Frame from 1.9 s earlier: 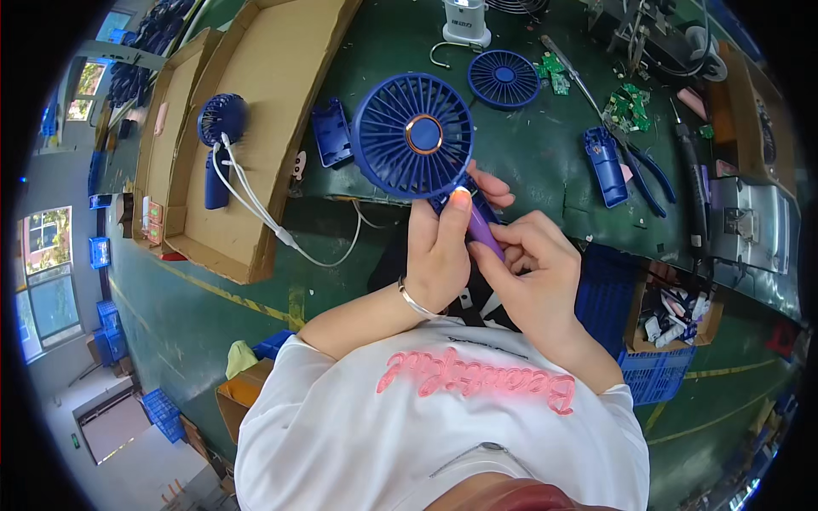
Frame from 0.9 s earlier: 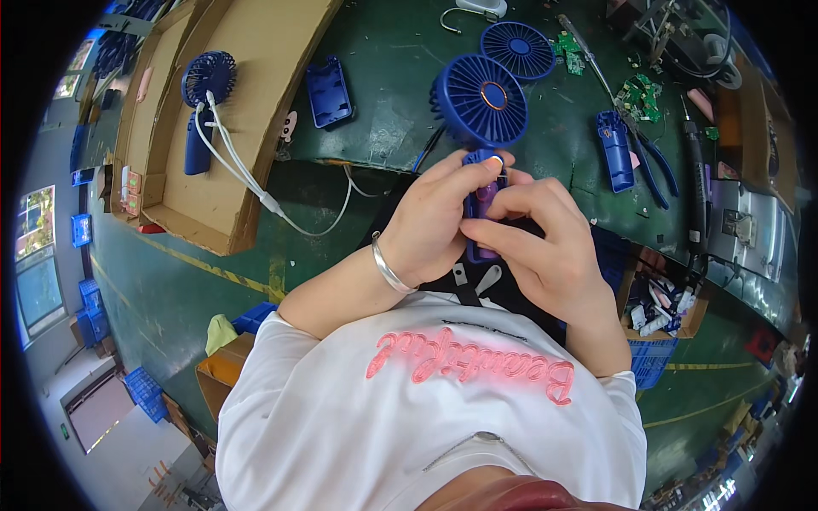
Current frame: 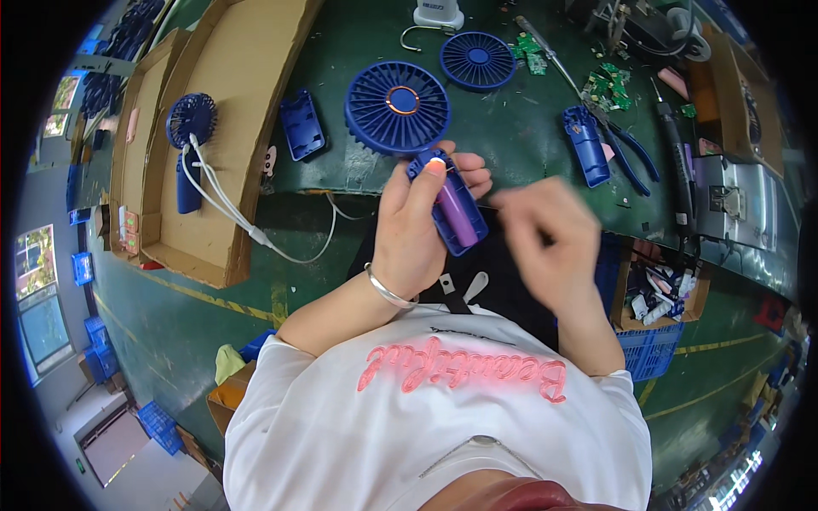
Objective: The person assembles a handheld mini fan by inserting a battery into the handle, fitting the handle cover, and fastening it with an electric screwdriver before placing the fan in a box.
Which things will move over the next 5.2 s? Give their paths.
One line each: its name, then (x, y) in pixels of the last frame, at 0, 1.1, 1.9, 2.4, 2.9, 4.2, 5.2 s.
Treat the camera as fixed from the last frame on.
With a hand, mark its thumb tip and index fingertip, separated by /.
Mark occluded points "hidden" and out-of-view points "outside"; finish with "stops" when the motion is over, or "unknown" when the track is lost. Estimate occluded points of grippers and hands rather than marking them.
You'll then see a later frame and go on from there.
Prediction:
blue handheld mini fan: (415, 141) (434, 142) (440, 157) (436, 152) (426, 134) (439, 128) (443, 116)
blue handle cover: (585, 146) (484, 210) (490, 201) (490, 193) (571, 155) (569, 144) (497, 187)
purple cylindrical battery: (456, 213) hidden hidden hidden (458, 205) (469, 198) hidden
left hand: (435, 160)/(450, 145) (475, 184)/(470, 143) (476, 205)/(484, 166) (470, 195)/(476, 161) (445, 148)/(463, 140) (464, 154)/(478, 128) (468, 155)/(467, 128)
right hand: (515, 212)/(510, 207) (470, 228)/(492, 172) (464, 243)/(492, 200) (471, 234)/(493, 193) (560, 176)/(584, 145) (571, 169)/(586, 136) (468, 223)/(492, 179)

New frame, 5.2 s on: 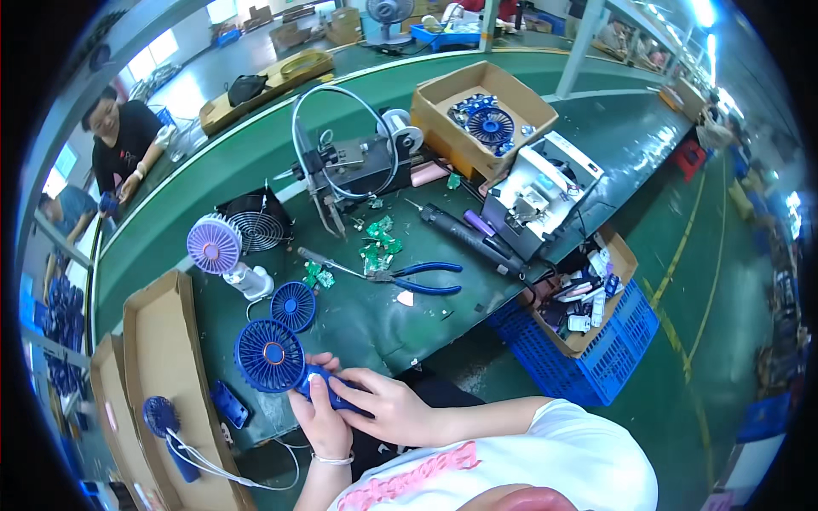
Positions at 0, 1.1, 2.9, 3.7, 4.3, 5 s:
blue handheld mini fan: (286, 365) (292, 368) (293, 363) (307, 360) (311, 362) (315, 356)
blue handle cover: (332, 390) (338, 393) (338, 383) (352, 384) hidden hidden
black electric screwdriver: (470, 239) (470, 239) (470, 239) (476, 237) (469, 294) (428, 283)
left hand: (315, 377)/(308, 358) (318, 384)/(308, 359) (327, 378)/(313, 354) (353, 383)/(328, 351) (336, 387)/(339, 363) (349, 366)/(355, 355)
right hand: (345, 414)/(333, 383) (349, 412)/(334, 375) (453, 302)/(430, 317) (546, 251)/(517, 239) (502, 271)/(451, 269) (493, 262)/(399, 271)

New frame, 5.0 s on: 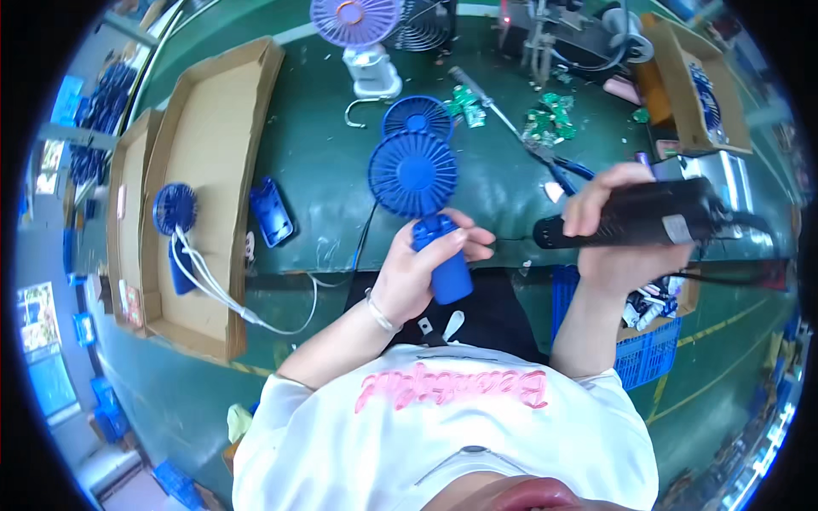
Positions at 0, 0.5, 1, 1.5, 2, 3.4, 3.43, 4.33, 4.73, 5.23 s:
blue handheld mini fan: (422, 202) (411, 206) (416, 203) (412, 205) (424, 208) (406, 210) (407, 209) (416, 217) (421, 217) (414, 211)
black electric screwdriver: (633, 215) (710, 225) (773, 201) (720, 194) (582, 325) (589, 383) (588, 386) (610, 268) (582, 287) (586, 277)
left hand: (460, 235)/(468, 223) (455, 243)/(456, 228) (455, 240)/(457, 229) (457, 239)/(458, 226) (470, 246)/(468, 228) (453, 251)/(456, 238) (453, 250)/(456, 238) (457, 251)/(457, 242) (458, 252)/(459, 245) (454, 247)/(455, 238)
right hand: (709, 254)/(609, 178) (767, 282)/(720, 187) unknown

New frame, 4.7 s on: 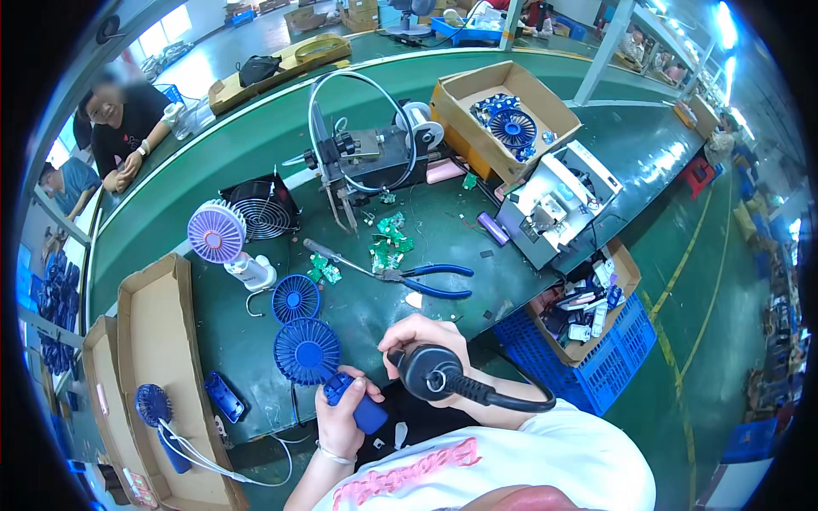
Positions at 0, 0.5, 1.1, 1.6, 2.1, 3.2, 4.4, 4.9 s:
blue handheld mini fan: (322, 367) (315, 364) (314, 366) (305, 365) (304, 360) (291, 362) stops
black electric screwdriver: (427, 370) (416, 365) (401, 367) (395, 371) (398, 371) (423, 352) (432, 349) (598, 163)
left hand: (360, 380)/(360, 374) (355, 378)/(355, 371) (351, 383)/(351, 372) (337, 383)/(341, 370) (335, 378)/(342, 367) (306, 378)/(316, 362) (322, 362)/(328, 349) (326, 359)/(329, 348)
right hand: (386, 364)/(386, 342) (392, 366)/(380, 344) (454, 367)/(373, 340) (450, 370)/(369, 348) (455, 370)/(370, 346) (440, 372)/(393, 327) (382, 357)/(375, 323) (652, 149)/(584, 139)

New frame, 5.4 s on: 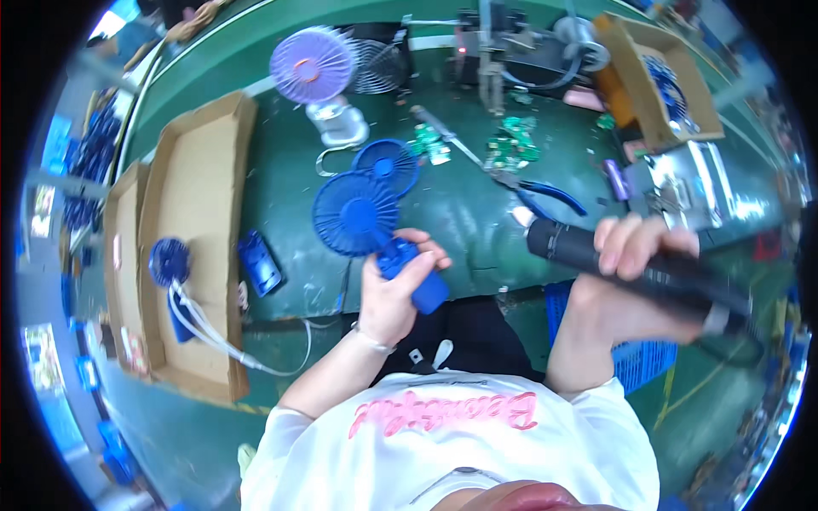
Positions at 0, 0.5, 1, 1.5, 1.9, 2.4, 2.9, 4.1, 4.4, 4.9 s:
blue handheld mini fan: (373, 235) (379, 234) (387, 230) (376, 237) (371, 237) (370, 244) (369, 240) (417, 226) stops
black electric screwdriver: (633, 271) (515, 340) (503, 315) (529, 340) (520, 355) (528, 371) (571, 297) (640, 276) (543, 323) (520, 301)
left hand: (430, 256)/(423, 237) (441, 261)/(434, 240) (446, 263)/(444, 242) (432, 271)/(432, 248) (423, 274)/(423, 248) (430, 279)/(425, 247) (335, 247)/(388, 246) (449, 259)/(448, 243) (447, 259)/(448, 240) (454, 258)/(455, 246)
right hand: (720, 318)/(680, 238) (563, 369)/(552, 318) (562, 335)/(516, 297) (484, 342)/(482, 303) (461, 352)/(474, 318) (500, 379)/(496, 344) (657, 343)/(575, 243) (732, 316)/(700, 246) (660, 385)/(591, 279) (631, 386)/(547, 253)

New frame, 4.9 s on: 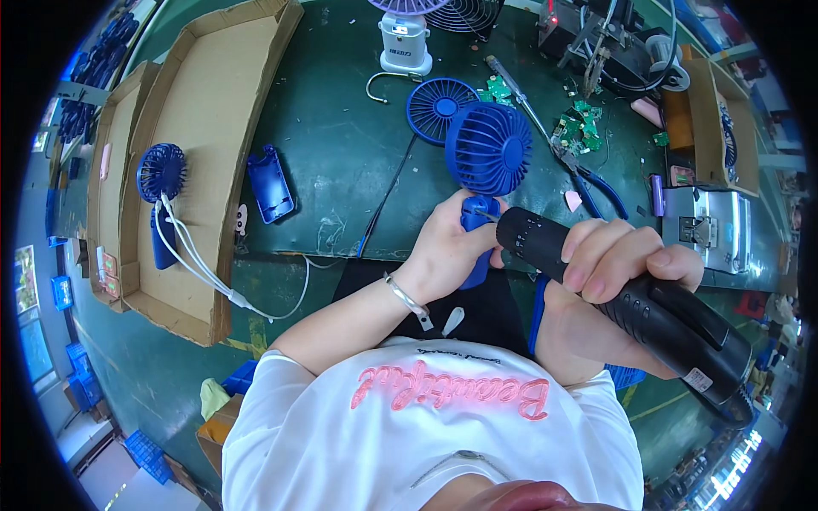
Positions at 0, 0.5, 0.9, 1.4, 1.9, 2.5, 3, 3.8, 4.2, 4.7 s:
blue handheld mini fan: (484, 179) (483, 183) (477, 179) (466, 174) (484, 195) (431, 169) (257, 17) outside stops
blue handle cover: hidden hidden hidden (469, 241) (473, 249) (451, 234) hidden hidden hidden hidden
black electric screwdriver: (624, 300) (615, 278) (634, 302) (707, 227) (649, 197) stops
left hand: (504, 225)/(504, 212) (506, 228)/(503, 213) (498, 229)/(501, 209) (477, 242)/(481, 196) (494, 265)/(481, 208) (445, 225)/(440, 177) (266, 42)/(274, 46) (348, 71)/(321, 55) (376, 72)/(361, 54) (389, 84)/(383, 86)
right hand: (685, 403)/(665, 262) (702, 355)/(650, 259) (687, 359)/(634, 282) (732, 279)/(720, 218) (659, 218)/(629, 210) (549, 177)/(537, 183) (528, 178)/(523, 181) (541, 182)/(532, 188) (545, 183)/(538, 188) (533, 186)/(532, 192)

